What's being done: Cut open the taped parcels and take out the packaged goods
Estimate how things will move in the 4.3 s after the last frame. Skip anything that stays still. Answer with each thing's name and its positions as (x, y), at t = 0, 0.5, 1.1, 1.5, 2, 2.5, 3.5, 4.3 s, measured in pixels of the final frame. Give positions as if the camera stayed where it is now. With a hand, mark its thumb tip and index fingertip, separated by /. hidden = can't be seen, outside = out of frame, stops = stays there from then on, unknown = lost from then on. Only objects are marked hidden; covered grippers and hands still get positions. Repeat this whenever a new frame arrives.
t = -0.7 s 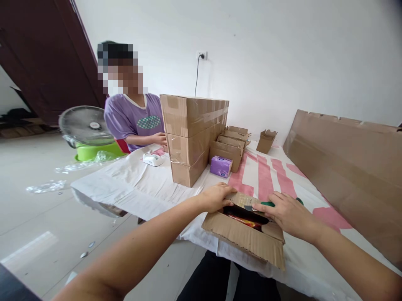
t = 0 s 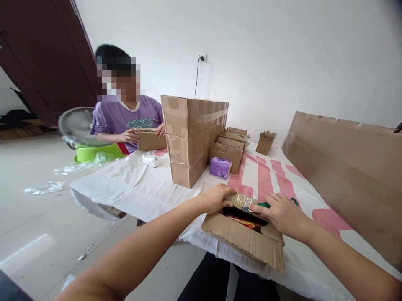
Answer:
green-handled knife: (264, 205) (265, 204) (264, 202) (262, 200) (261, 202) (262, 200) (261, 202) (256, 204)
right hand: (265, 209)/(251, 207) (259, 211)/(249, 207) (257, 208)/(246, 203) (256, 205)/(244, 198) (257, 205)/(247, 198) (257, 205)/(247, 199) (262, 204)/(246, 198) (255, 205)/(247, 196)

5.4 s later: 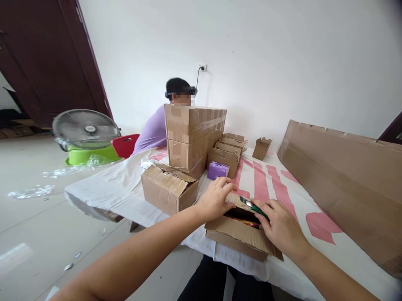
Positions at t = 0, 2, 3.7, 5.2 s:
small brown cardboard box: (242, 230) (243, 225) (243, 225) (242, 221)
green-handled knife: (260, 211) (292, 239) stops
red snack packet: (248, 222) (248, 222) (248, 222) (241, 216)
right hand: (257, 212)/(251, 200) outside (339, 287)/(340, 293) (256, 217)/(249, 218)

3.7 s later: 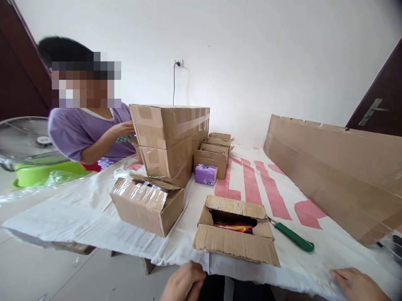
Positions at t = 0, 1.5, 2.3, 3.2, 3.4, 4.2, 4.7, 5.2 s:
small brown cardboard box: (235, 234) (236, 228) (212, 202) (212, 168) stops
red snack packet: (234, 227) (233, 222) (246, 170) (230, 142) (251, 183) (221, 203) (225, 200) (228, 197)
left hand: (195, 273)/(202, 271) (224, 243)/(224, 240) (214, 177)/(216, 182) (223, 143)/(213, 131) (231, 195)/(231, 171) (199, 206)/(199, 195) (206, 186)/(203, 183) unknown
right hand: (330, 271)/(332, 276) (248, 219)/(242, 222) (266, 166)/(262, 165) (245, 147)/(249, 143) (260, 193)/(252, 180) (226, 205)/(230, 202) (230, 203)/(233, 203) (231, 204)/(239, 198)

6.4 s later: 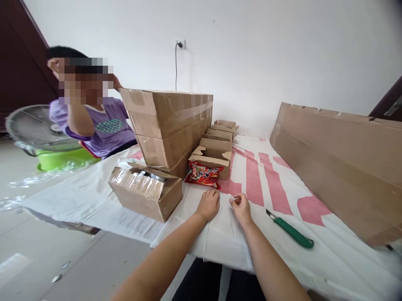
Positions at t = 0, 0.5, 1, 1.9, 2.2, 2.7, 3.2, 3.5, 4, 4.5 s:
right hand: (229, 197)/(234, 197) (282, 252)/(294, 260) (308, 277)/(315, 282) (315, 274)/(327, 281) (323, 286)/(308, 269) (339, 300)/(326, 291) (308, 294)/(307, 289) (318, 289)/(304, 275) outside (306, 280)/(298, 279)

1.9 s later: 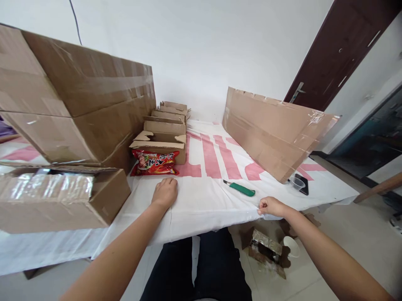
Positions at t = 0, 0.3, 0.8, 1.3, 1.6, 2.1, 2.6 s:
right hand: (256, 210)/(262, 211) (260, 214)/(252, 209) (267, 217)/(261, 216) (252, 223)/(252, 221) (257, 217)/(249, 213) (265, 222)/(262, 224) (251, 215)/(246, 218)

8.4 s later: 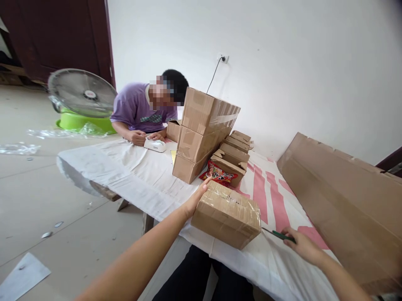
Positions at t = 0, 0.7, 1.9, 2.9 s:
green-handled knife: (283, 237) (273, 245) stops
cardboard parcel with shiny tape: (226, 215) (227, 216) (228, 221) (231, 224)
left hand: (207, 185)/(213, 181) (206, 192)/(211, 193) (231, 191)/(232, 189) (227, 201)/(231, 207)
right hand: (286, 241)/(281, 237) (242, 198)/(242, 201) (246, 200)/(244, 203) (244, 205)/(245, 202)

